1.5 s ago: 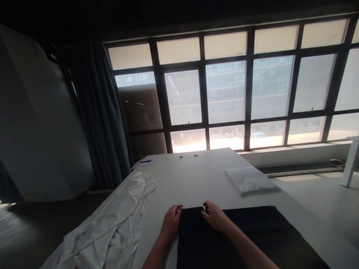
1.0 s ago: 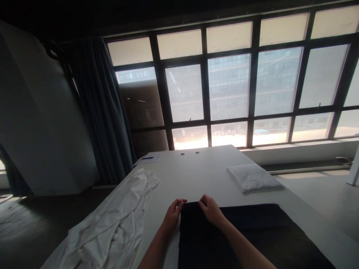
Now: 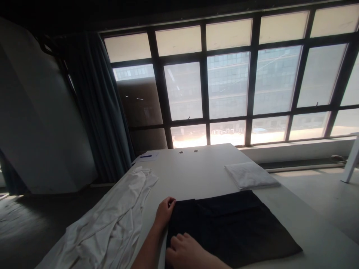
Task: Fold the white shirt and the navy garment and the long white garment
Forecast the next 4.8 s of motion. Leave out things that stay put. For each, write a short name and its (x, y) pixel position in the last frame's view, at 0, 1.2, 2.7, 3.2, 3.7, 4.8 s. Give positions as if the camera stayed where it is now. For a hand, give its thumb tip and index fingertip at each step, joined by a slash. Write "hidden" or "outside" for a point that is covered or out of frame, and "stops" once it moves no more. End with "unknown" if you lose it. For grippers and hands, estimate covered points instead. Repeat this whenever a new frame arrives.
navy garment: (227, 227) (226, 222) (229, 223) (228, 222) (230, 218) (225, 224)
left hand: (175, 200)/(176, 202) (181, 265)/(181, 264) (173, 198)/(174, 200) (206, 227)/(203, 205) (212, 234)/(209, 211) (212, 250)/(204, 213)
right hand: (169, 268)/(173, 256) (202, 257)/(200, 258) unknown

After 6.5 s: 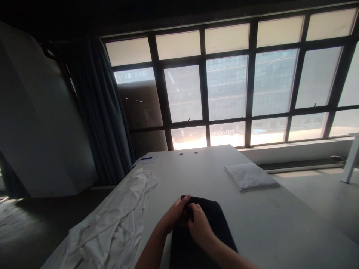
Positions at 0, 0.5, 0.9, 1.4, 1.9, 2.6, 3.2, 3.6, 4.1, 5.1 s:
navy garment: (202, 235) (203, 237) (202, 237) (200, 239) (200, 237) (201, 237) (198, 233) (200, 226) (202, 225) (203, 223)
left hand: (188, 196)/(190, 201) (185, 206)/(185, 211) (185, 202)/(184, 207) (181, 209)/(178, 210) (180, 205)/(179, 206) (178, 204)/(177, 203) (178, 200)/(179, 199) (196, 218)/(191, 203) (186, 218)/(187, 216) (195, 266)/(191, 264)
right hand: (192, 222)/(186, 209) (206, 198)/(205, 197) (213, 199)/(215, 204) (212, 202)/(212, 205) (210, 199)/(211, 203) (214, 200)/(212, 200) (184, 238)/(188, 215) (197, 219)/(195, 206) (220, 236)/(215, 217) (244, 249)/(232, 242)

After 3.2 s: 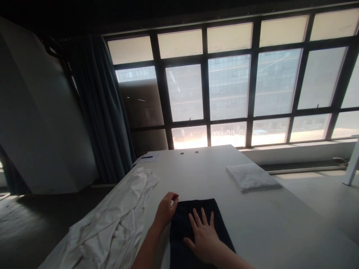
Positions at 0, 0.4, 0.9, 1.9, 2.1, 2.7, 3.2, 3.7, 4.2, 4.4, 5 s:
navy garment: (199, 233) (201, 226) (203, 225) (203, 223) (203, 224) (202, 223) (205, 225) (203, 225) (207, 231) (206, 231) (203, 233)
left hand: (178, 200)/(180, 199) (197, 218)/(191, 203) (187, 217)/(188, 216) (196, 266)/(191, 264) (198, 268)/(195, 260) (202, 258)/(203, 227) (195, 243)/(191, 217) (194, 247)/(190, 219) (197, 247)/(198, 226) (203, 259)/(201, 228) (189, 235)/(186, 215)
right hand: (184, 237)/(189, 214) (197, 219)/(196, 206) (221, 236)/(216, 217) (245, 250)/(233, 242) (245, 255)/(231, 248) (240, 254)/(220, 247) (235, 254)/(223, 250) (222, 256)/(211, 229) (214, 264)/(202, 245) (217, 258)/(205, 229) (218, 240)/(218, 232)

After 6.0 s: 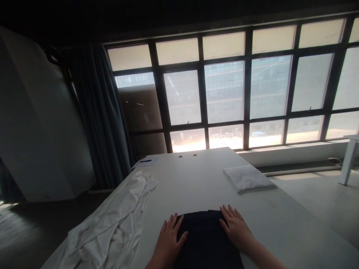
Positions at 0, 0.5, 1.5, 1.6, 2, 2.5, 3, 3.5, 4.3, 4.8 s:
navy garment: (206, 241) (205, 238) (205, 218) (206, 219) (208, 219) (205, 232) (208, 239) (207, 239) (209, 228) (206, 216)
left hand: (187, 232)/(183, 216) outside/(205, 267) (178, 235)/(185, 233) (180, 237)/(187, 232) (183, 244)/(195, 237) (172, 234)/(176, 232) (180, 223)/(178, 219) (183, 232)/(184, 224) (201, 263)/(202, 241) (190, 250)/(199, 237)
right hand: (220, 220)/(220, 207) (216, 239)/(216, 241) (236, 241)/(221, 226) (241, 236)/(225, 224) (236, 224)/(228, 218) (236, 230)/(231, 225) (228, 217)/(227, 214) (233, 225)/(225, 211) (214, 263)/(211, 251) (221, 243)/(214, 236)

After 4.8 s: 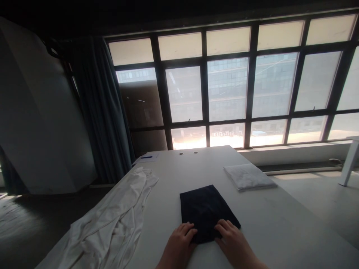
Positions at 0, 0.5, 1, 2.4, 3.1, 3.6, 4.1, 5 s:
navy garment: (206, 213) (203, 213) (202, 212) (207, 210) (249, 175) stops
left hand: (190, 245)/(199, 233) (191, 241)/(197, 231) (192, 243)/(198, 231) (190, 233)/(190, 222) (190, 230)/(190, 226) (192, 235)/(192, 231) (191, 236)/(191, 231) (191, 240)/(194, 235)
right hand: (221, 239)/(214, 233) (239, 226)/(227, 211) (230, 227)/(224, 208) (223, 215)/(217, 216) (248, 159)/(247, 159) unknown

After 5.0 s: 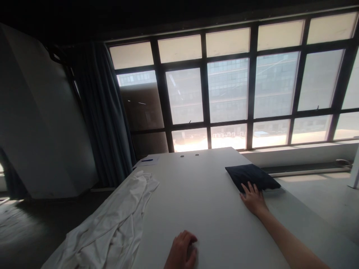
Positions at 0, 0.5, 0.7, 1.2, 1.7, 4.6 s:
long white garment: (111, 226) (111, 226) (111, 226) (111, 226) (112, 220) (177, 227)
left hand: (194, 251)/(196, 245) (194, 252)/(197, 245) (194, 251)/(197, 244) (131, 216)/(133, 206) (122, 198)/(121, 202) (200, 243)/(192, 248)
right hand: (241, 194)/(244, 184) (241, 200)/(250, 190) (230, 216)/(233, 203) (217, 229)/(217, 214) unknown

